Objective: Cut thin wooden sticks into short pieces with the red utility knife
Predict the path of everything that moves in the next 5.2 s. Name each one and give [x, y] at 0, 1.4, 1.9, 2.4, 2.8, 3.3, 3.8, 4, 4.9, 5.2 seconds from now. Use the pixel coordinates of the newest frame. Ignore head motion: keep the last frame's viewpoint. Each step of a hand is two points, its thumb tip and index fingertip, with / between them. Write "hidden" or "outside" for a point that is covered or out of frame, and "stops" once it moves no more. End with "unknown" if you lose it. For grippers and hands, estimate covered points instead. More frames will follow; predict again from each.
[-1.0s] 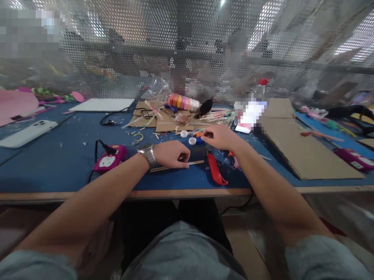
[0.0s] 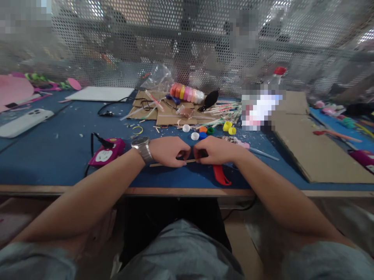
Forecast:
thin wooden stick: [187, 161] [169, 152] [169, 149] [174, 150] [177, 145] [178, 141] stops
thin wooden stick: [188, 162] [169, 154] [169, 150] [174, 152] [177, 146] [178, 142] stops
left hand: [187, 165]/[185, 159] [145, 166]/[148, 168] unknown

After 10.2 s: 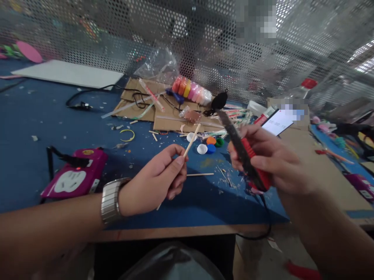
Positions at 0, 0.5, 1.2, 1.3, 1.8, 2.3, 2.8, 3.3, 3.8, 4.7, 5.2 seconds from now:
red utility knife: [248, 156] [216, 183] [216, 178] [216, 178] [216, 179] stops
thin wooden stick: [185, 154] [189, 159] [190, 159] [190, 159] [189, 162] [188, 162] [187, 162] [187, 162] [186, 162] stops
left hand: [192, 156]/[185, 164] [197, 158]/[191, 167] [195, 159]/[201, 167] [195, 159]/[201, 168] [199, 167]/[199, 175] [198, 168]/[182, 188] [199, 166]/[181, 186] [199, 165]/[182, 186] [199, 166]/[181, 187] [200, 167]/[179, 186] [202, 168]/[180, 185]
right hand: [246, 158]/[237, 143] [216, 198]/[205, 175] [217, 192]/[207, 172] [217, 193]/[207, 172] [216, 192]/[208, 176] [215, 197]/[208, 180] stops

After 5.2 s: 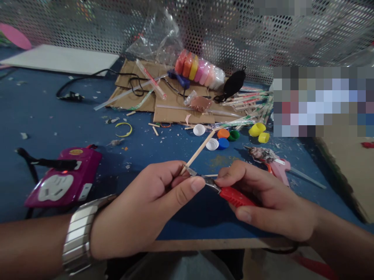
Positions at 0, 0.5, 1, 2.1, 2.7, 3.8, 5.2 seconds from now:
red utility knife: [233, 198] [230, 194] [232, 190] [231, 191] [232, 192] [232, 198] [231, 197]
thin wooden stick: [187, 166] [177, 159] [174, 156] [182, 157] [186, 159] [193, 164] [196, 168]
left hand: [211, 177]/[182, 196] [200, 168]/[168, 181] [201, 172]/[167, 177] [189, 161]/[186, 173] [193, 157]/[190, 183] [206, 182]/[186, 198] [204, 182]/[190, 198]
right hand: [231, 217]/[223, 193] [228, 211]/[220, 188] [230, 206]/[222, 183] [228, 208]/[220, 183] [230, 210]/[220, 183] [230, 220]/[220, 191] [229, 219]/[219, 191]

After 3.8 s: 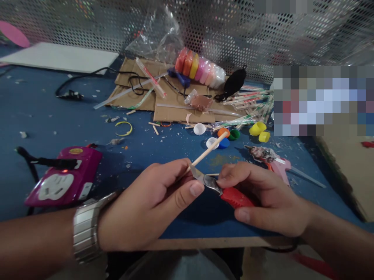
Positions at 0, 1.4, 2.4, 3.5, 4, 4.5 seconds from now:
left hand: [207, 181]/[187, 197] [205, 181]/[190, 197] [208, 182]/[189, 199] [208, 180]/[182, 205] [209, 178]/[182, 203] [209, 177]/[183, 202]
right hand: [231, 219]/[221, 190] [230, 218]/[220, 190] [228, 216]/[219, 190] [233, 224]/[223, 197] [230, 220]/[222, 197] [227, 218]/[220, 194]

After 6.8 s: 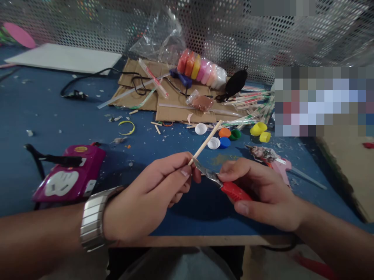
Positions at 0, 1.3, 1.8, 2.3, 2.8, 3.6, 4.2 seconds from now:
red utility knife: [233, 192] [234, 191] [233, 191] [233, 192] [235, 195] [241, 187] [234, 191]
thin wooden stick: [192, 160] [190, 158] [195, 159] [199, 163] [200, 167] [182, 153] [190, 159]
left hand: [195, 164]/[197, 183] [203, 166]/[192, 189] [196, 168]/[196, 186] [197, 168]/[204, 180] [201, 175]/[200, 196] [191, 155]/[199, 169] [198, 163]/[204, 165]
right hand: [229, 210]/[221, 184] [229, 208]/[222, 183] [229, 208]/[222, 183] [228, 211]/[223, 186] [232, 212]/[224, 189] [237, 198]/[230, 178] [229, 205]/[222, 183]

